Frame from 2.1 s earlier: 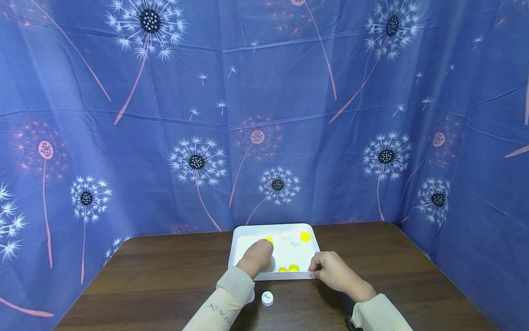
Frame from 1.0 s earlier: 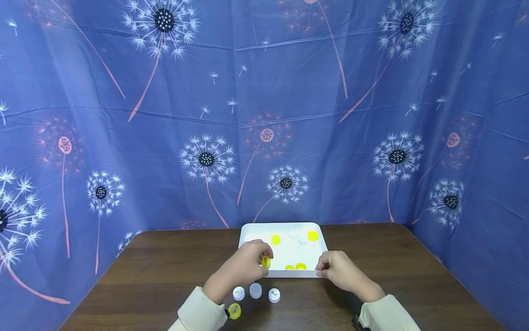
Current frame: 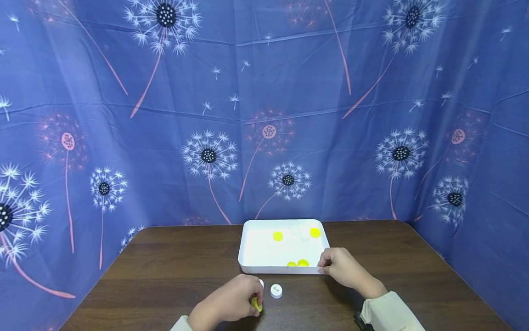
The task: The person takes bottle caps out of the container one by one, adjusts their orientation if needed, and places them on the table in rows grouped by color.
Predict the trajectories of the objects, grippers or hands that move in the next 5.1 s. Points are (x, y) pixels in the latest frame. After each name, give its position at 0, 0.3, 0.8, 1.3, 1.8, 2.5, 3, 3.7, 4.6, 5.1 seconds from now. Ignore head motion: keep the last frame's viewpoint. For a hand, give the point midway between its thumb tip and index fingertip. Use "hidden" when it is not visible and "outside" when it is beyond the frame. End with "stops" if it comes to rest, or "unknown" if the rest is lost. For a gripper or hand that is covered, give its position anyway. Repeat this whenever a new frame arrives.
left hand: (264, 316) (264, 317) (260, 314) (258, 313) (258, 313) (267, 280) (298, 257) (312, 264) (299, 264) (299, 266)

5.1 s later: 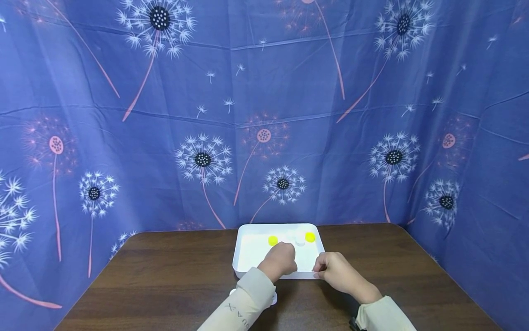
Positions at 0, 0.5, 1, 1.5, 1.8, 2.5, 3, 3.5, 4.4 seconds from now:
yellow bottle cap: hidden hidden hidden hidden hidden (271, 270) (270, 294) (268, 306) (266, 312)
left hand: (294, 271) (295, 269) (301, 261) (299, 254) (294, 255) (281, 278) (280, 304) (275, 318) (273, 322)

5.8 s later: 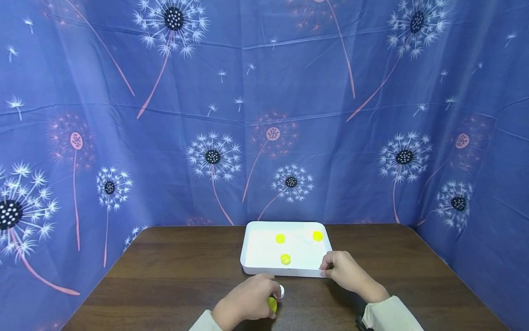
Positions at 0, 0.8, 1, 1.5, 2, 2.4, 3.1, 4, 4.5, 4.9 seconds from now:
yellow bottle cap: (285, 259) (285, 259) (285, 259) hidden hidden hidden (290, 250) (292, 297) (290, 309) (289, 311)
left hand: (281, 313) (296, 240) (298, 244) (293, 260) (290, 263) (292, 261) (295, 255) (301, 308) (294, 315) (291, 317)

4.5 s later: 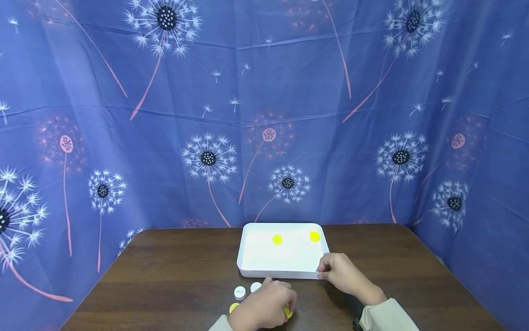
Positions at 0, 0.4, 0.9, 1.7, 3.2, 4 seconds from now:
left hand: (291, 318) (289, 320) (289, 320) (290, 320) (292, 229) (291, 247)

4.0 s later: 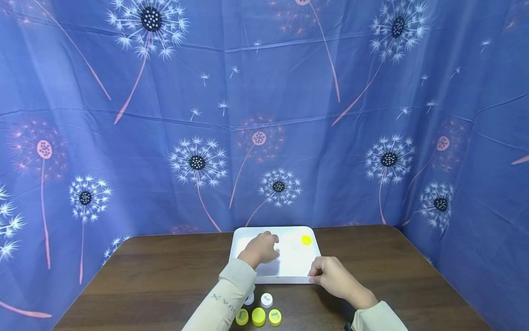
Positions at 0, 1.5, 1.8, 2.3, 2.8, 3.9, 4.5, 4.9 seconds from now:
yellow bottle cap: hidden hidden (276, 253) (281, 260) (292, 303) (293, 319) stops
left hand: (282, 251) (277, 258) (278, 259) (288, 264) (299, 311) (299, 328) stops

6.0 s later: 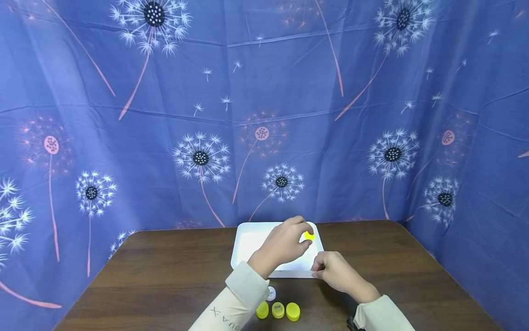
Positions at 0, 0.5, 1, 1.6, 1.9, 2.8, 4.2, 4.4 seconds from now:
white bottle cap: hidden hidden hidden hidden hidden hidden (288, 254) (288, 265)
left hand: (317, 240) (313, 240) (307, 250) (307, 254) (306, 253) (306, 254) (296, 259) (295, 271)

